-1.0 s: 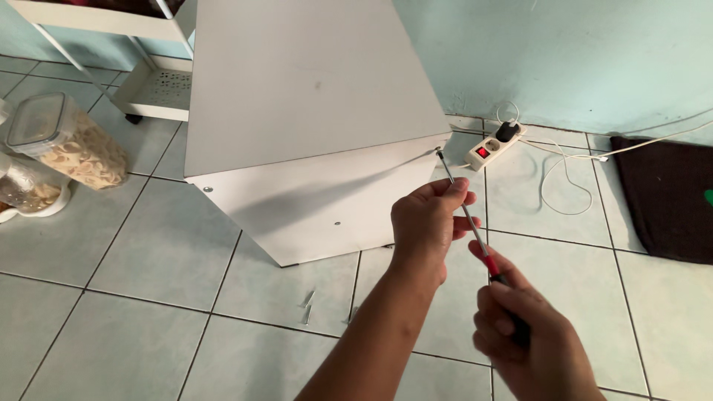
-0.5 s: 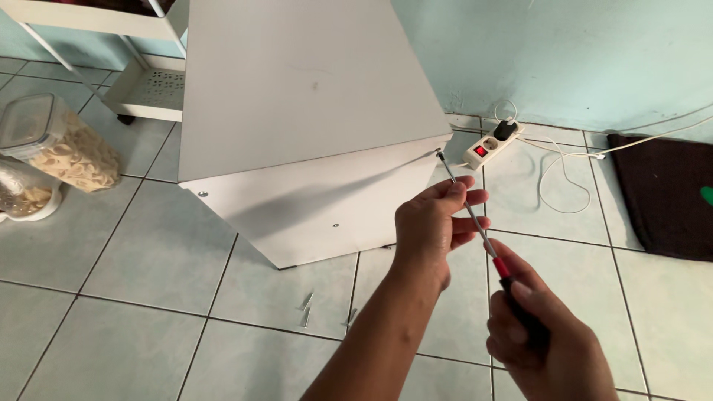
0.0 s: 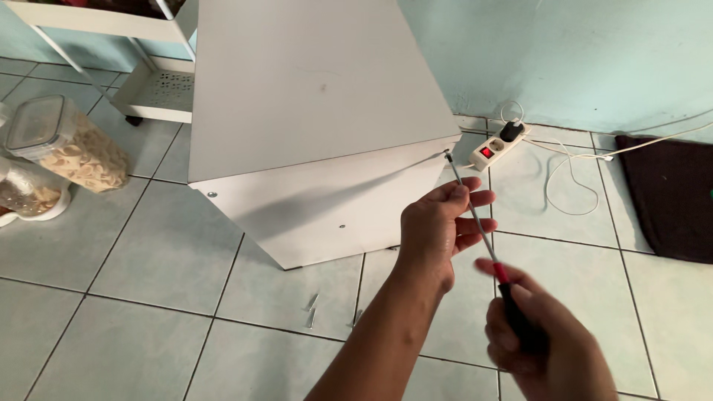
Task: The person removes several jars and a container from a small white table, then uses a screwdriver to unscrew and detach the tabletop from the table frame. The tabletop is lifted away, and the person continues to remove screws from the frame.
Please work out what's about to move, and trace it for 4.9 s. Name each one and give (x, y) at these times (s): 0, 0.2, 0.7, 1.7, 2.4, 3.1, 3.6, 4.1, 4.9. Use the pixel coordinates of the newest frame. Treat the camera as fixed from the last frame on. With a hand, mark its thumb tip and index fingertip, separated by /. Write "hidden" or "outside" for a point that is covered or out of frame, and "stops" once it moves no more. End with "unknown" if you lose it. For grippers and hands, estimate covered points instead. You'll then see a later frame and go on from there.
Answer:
left hand: (460, 189)/(478, 184) (461, 188)/(479, 182) (458, 186)/(475, 181) (435, 163)/(447, 163) (470, 185)/(471, 202) (463, 190)/(474, 199) (462, 194)/(479, 198) (450, 166)/(453, 169) (441, 155)/(455, 163)
right hand: (499, 297)/(495, 260) (508, 287)/(487, 272) (507, 290)/(482, 267) (504, 289)/(529, 276) (519, 295)/(536, 281) (526, 297)/(523, 306) (528, 306)/(546, 282) (503, 300)/(518, 278) (507, 292)/(505, 274)

